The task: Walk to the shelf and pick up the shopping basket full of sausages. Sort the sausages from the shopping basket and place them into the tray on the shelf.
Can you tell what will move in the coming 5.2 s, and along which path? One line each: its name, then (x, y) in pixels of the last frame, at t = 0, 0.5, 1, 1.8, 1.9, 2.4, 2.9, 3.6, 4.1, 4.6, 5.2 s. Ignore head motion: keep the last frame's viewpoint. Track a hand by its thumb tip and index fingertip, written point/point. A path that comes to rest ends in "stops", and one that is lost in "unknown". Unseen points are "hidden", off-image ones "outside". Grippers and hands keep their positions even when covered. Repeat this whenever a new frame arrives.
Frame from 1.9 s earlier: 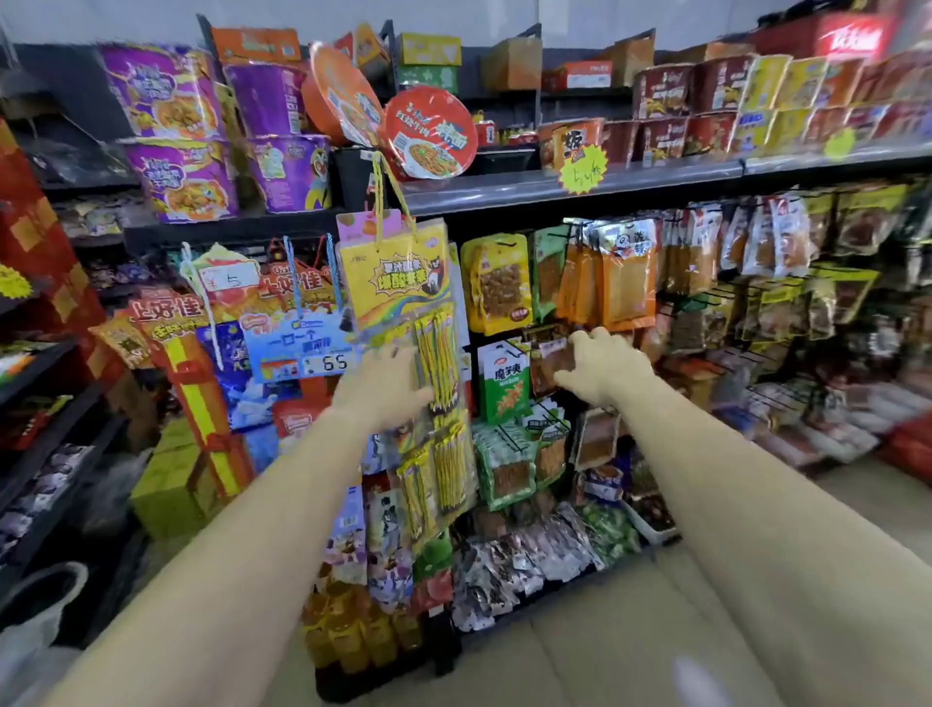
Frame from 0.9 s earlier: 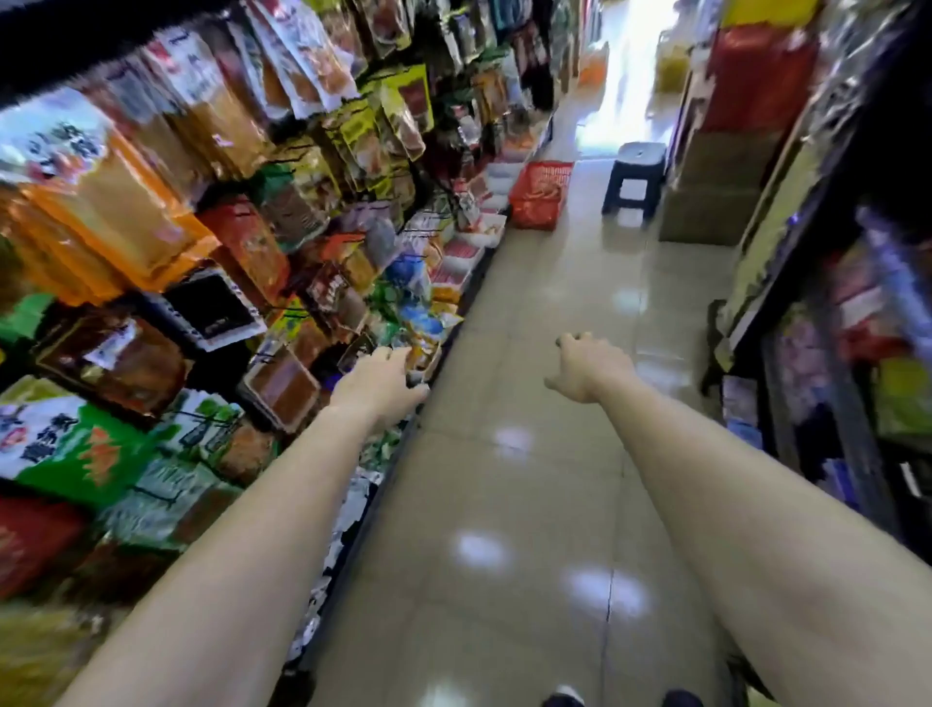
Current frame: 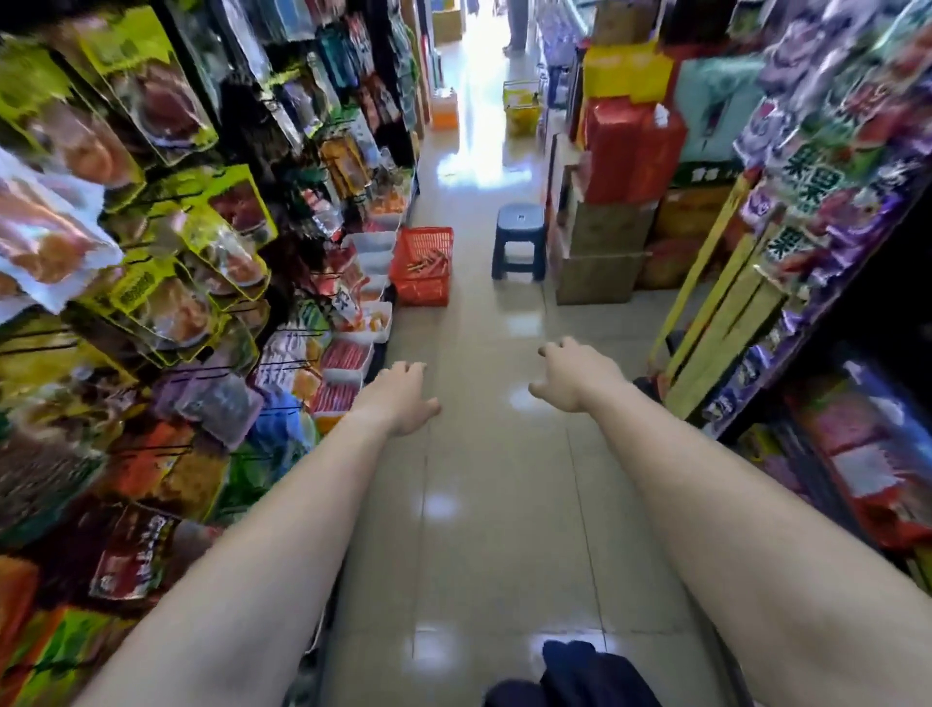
left hand: (439, 401)/(419, 368) (465, 237)/(451, 224) (456, 161)/(445, 157) (456, 91)/(449, 91) (455, 88)/(448, 89) (421, 77)/(414, 81) (395, 78)/(387, 87) (388, 101)/(379, 112) (403, 133)/(404, 142) (411, 201)/(411, 210) (442, 234)/(438, 242)
right hand: (531, 384)/(545, 352) (533, 226)/(545, 214) (513, 151)/(523, 146) (494, 84)/(501, 83) (489, 80)/(495, 80) (453, 66)/(458, 66) (413, 69)/(414, 70) (389, 94)/(388, 102) (400, 120)/(399, 125) (412, 192)/(412, 193) (438, 225)/(433, 229)

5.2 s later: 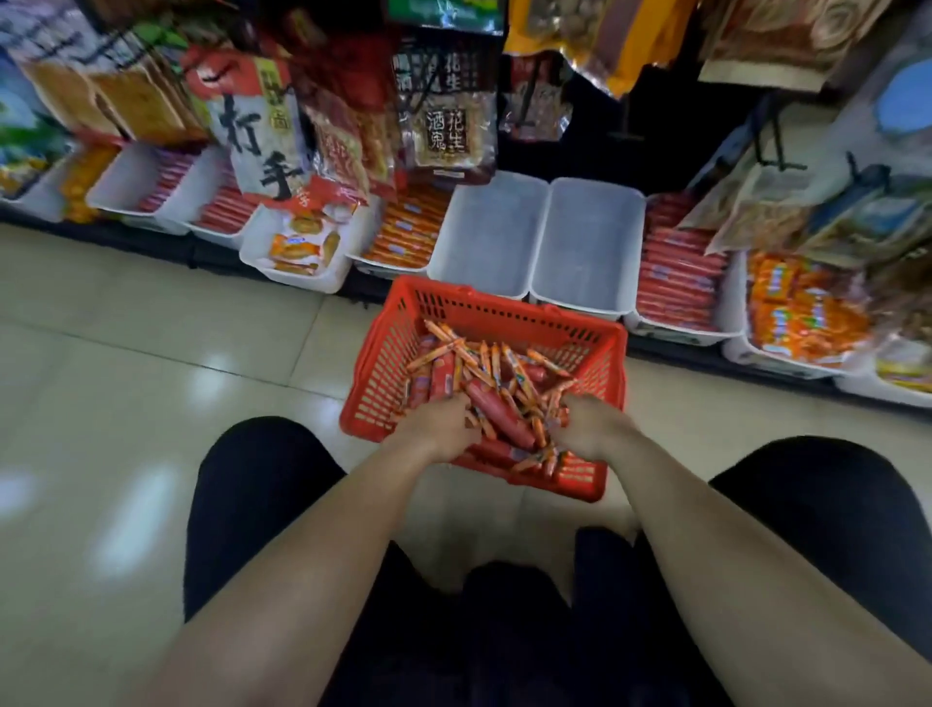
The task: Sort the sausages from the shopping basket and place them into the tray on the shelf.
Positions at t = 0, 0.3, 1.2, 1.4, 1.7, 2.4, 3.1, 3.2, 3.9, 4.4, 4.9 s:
bunch of thin orange sausages: hidden hidden (446, 338) (440, 339) (445, 340) (457, 346) (443, 359) (443, 366) (459, 375) (462, 383) (448, 384)
bunch of thin orange sausages: hidden hidden (509, 365) (510, 359) (493, 360) (497, 366) (485, 368) (491, 369) (497, 374) stops
left hand: (480, 429)/(466, 413) (472, 408)/(454, 402) (446, 355)/(435, 342) (444, 340)/(438, 343) (459, 333)/(445, 341) (468, 327)/(458, 340) (446, 339)/(440, 342) (449, 354)/(438, 347) (466, 373)/(455, 358) (468, 376)/(460, 368) (464, 382)/(453, 376)
right hand: (548, 428)/(561, 412) (530, 442)/(542, 425) (511, 372)/(518, 355) (510, 363)/(517, 352) (484, 365)/(498, 351) (480, 373)/(482, 371) (481, 378)/(496, 374) (487, 378)/(501, 374) (481, 374)/(494, 375) (490, 386)/(502, 383) (489, 380)/(500, 377)

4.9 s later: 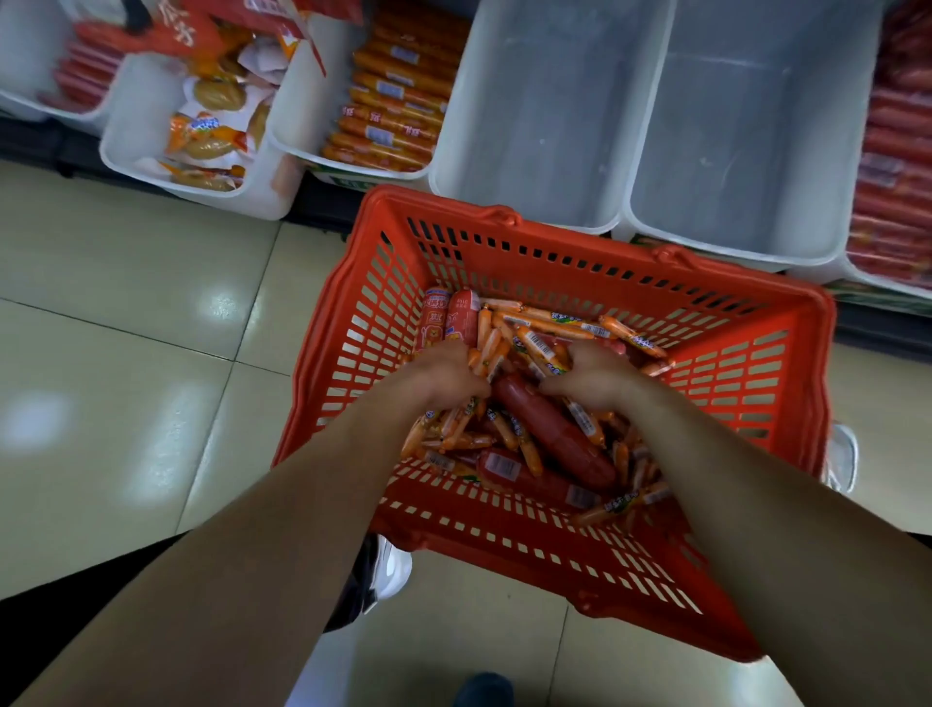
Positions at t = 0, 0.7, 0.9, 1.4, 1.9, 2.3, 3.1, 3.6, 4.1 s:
bunch of thin orange sausages: (466, 385) (393, 289) (392, 272) (461, 169) (506, 193) (515, 191) (583, 182) (710, 210) (700, 179)
bunch of thin orange sausages: (561, 375) (659, 283) (717, 222) (748, 93) (695, 199) (676, 219) (703, 233) stops
left hand: (492, 387)/(474, 370) (429, 311)/(405, 280) (423, 295)/(407, 243) (505, 153)/(483, 145) (548, 184)/(534, 171) (555, 183)/(542, 170) (629, 186)/(614, 155) (736, 203)/(765, 162) (767, 135)/(756, 42)
right hand: (535, 383)/(553, 378) (639, 318)/(668, 306) (683, 267)/(705, 244) (716, 118)/(727, 111) (679, 226)/(691, 197) (665, 187)/(665, 168) (744, 187)/(731, 184) (846, 247)/(838, 228) (840, 199)/(843, 189)

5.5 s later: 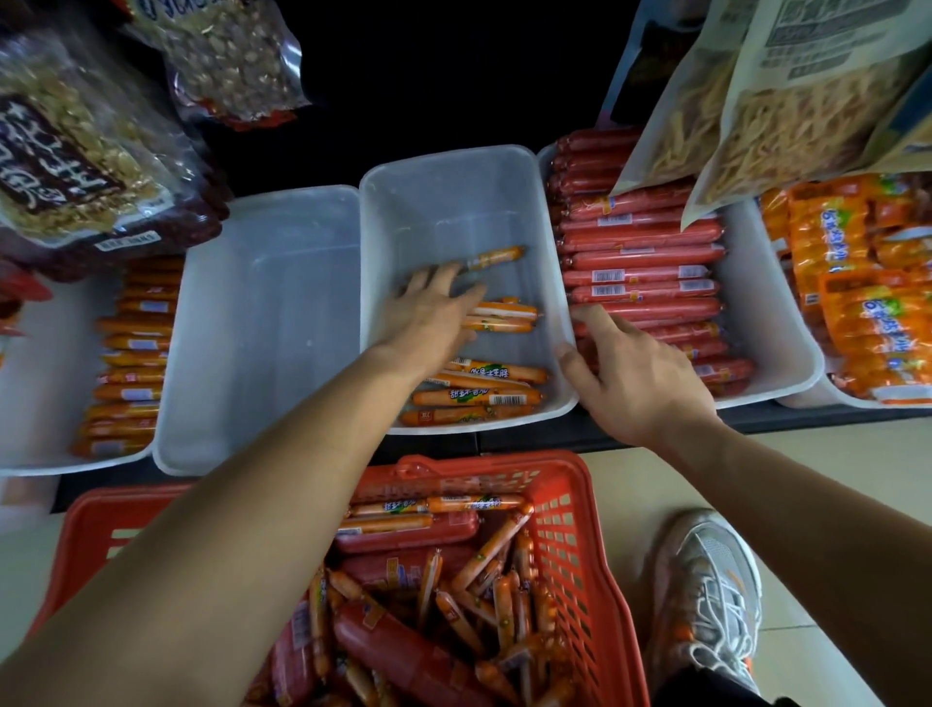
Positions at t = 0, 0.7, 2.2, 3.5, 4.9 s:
thick red sausage: (412, 659) (412, 659) (412, 659) (322, 680) (285, 407)
thick red sausage: hidden hidden (273, 587) (75, 675) (183, 384)
bunch of thin orange sausages: (478, 324) (470, 314) (458, 316) stops
left hand: (475, 332)/(482, 279) (480, 321)/(492, 271) (330, 639)/(251, 569) outside/(55, 620) (183, 403)/(144, 349)
right hand: (561, 343)/(572, 321) (563, 344)/(572, 322) (428, 636)/(495, 521) outside/(302, 643) (326, 435)/(337, 377)

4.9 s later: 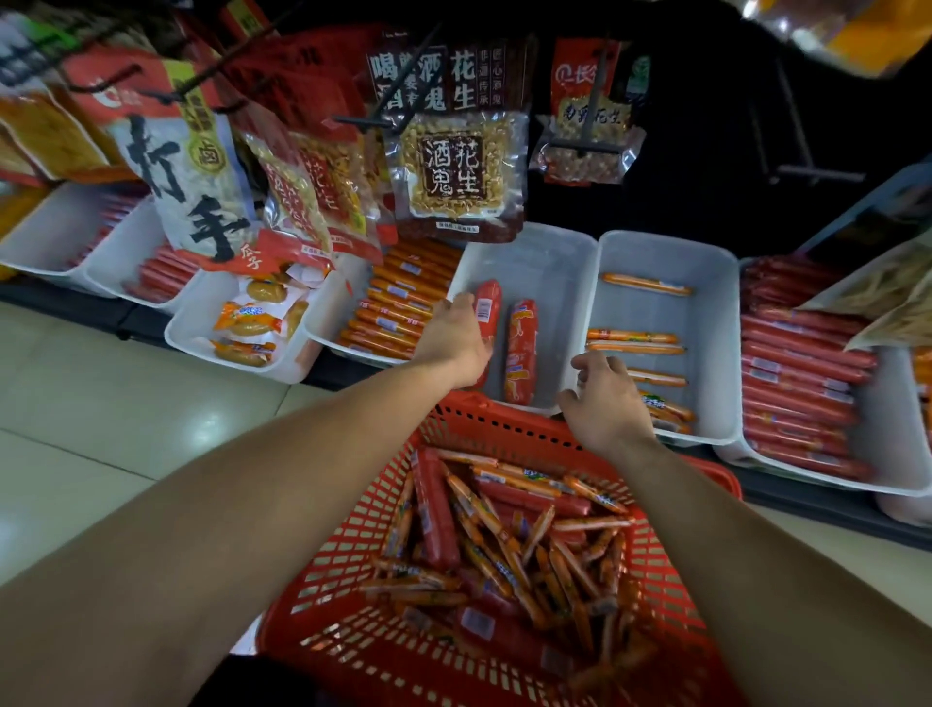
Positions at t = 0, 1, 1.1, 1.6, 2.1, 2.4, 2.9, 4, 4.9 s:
thick red sausage: (482, 327) (508, 346) stops
bunch of thin orange sausages: hidden hidden (473, 504) (497, 525) (486, 525) (476, 511) (503, 526) (507, 537) (494, 527)
bunch of thin orange sausages: hidden hidden (551, 564) (548, 587) (511, 573) (485, 567) (553, 560) (542, 583) (529, 570)
left hand: (486, 338)/(467, 297) (462, 539)/(416, 472) (465, 550)/(435, 473) (475, 563)/(492, 494) (475, 546)/(483, 496) (456, 536)/(466, 485) (487, 562)/(502, 519) (479, 595)/(486, 539) (480, 565)/(481, 520)
right hand: (566, 392)/(575, 359) (549, 576)/(564, 537) (544, 584)/(562, 539) (533, 638)/(553, 570) (503, 606)/(519, 561) (483, 599)/(491, 556) (551, 588)/(561, 527) (550, 634)/(557, 559) (528, 614)/(555, 584)

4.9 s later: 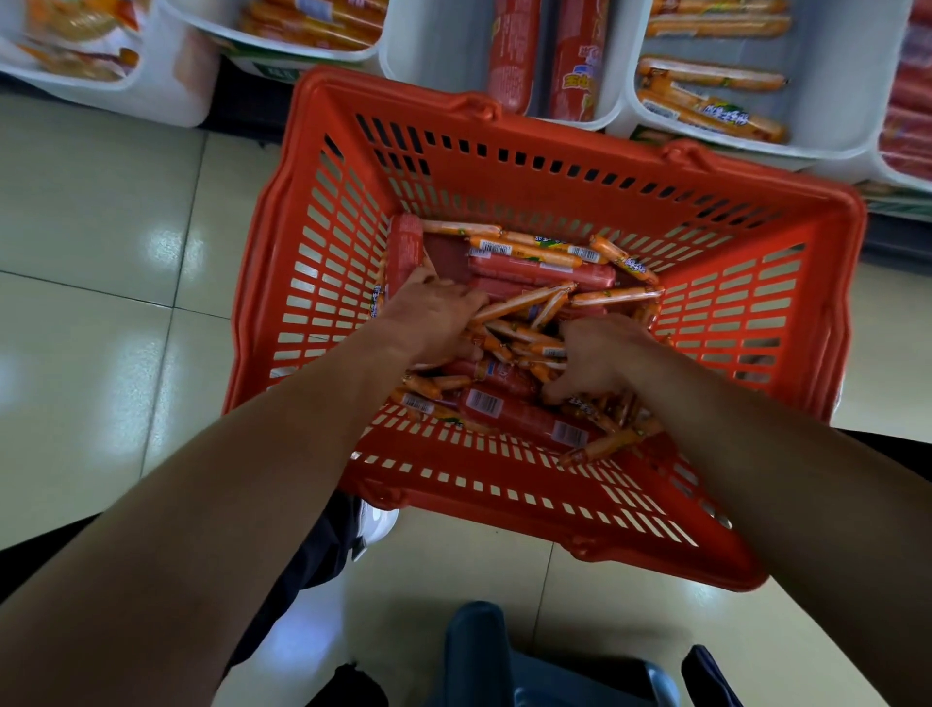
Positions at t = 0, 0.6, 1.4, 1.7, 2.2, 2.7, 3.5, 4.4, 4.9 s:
bunch of thin orange sausages: (499, 309) (494, 294) (499, 303) (470, 256) (419, 210) outside outside outside outside
bunch of thin orange sausages: (542, 351) (541, 345) (555, 355) (570, 336) (642, 285) outside outside (712, 96) (742, 100)
left hand: (485, 351)/(483, 303) (485, 323)/(492, 259) (486, 331)/(476, 307) (470, 277)/(446, 254) (405, 256)/(368, 227) (440, 67)/(390, 34) outside (512, 35)/(485, 14) (671, 32)/(637, 11)
right hand: (542, 394)/(572, 364) (543, 381)/(554, 331) (552, 395)/(571, 372) (559, 380)/(575, 357) (607, 355)/(633, 310) outside (721, 1)/outside (688, 90)/(686, 96) (859, 60)/(876, 1)

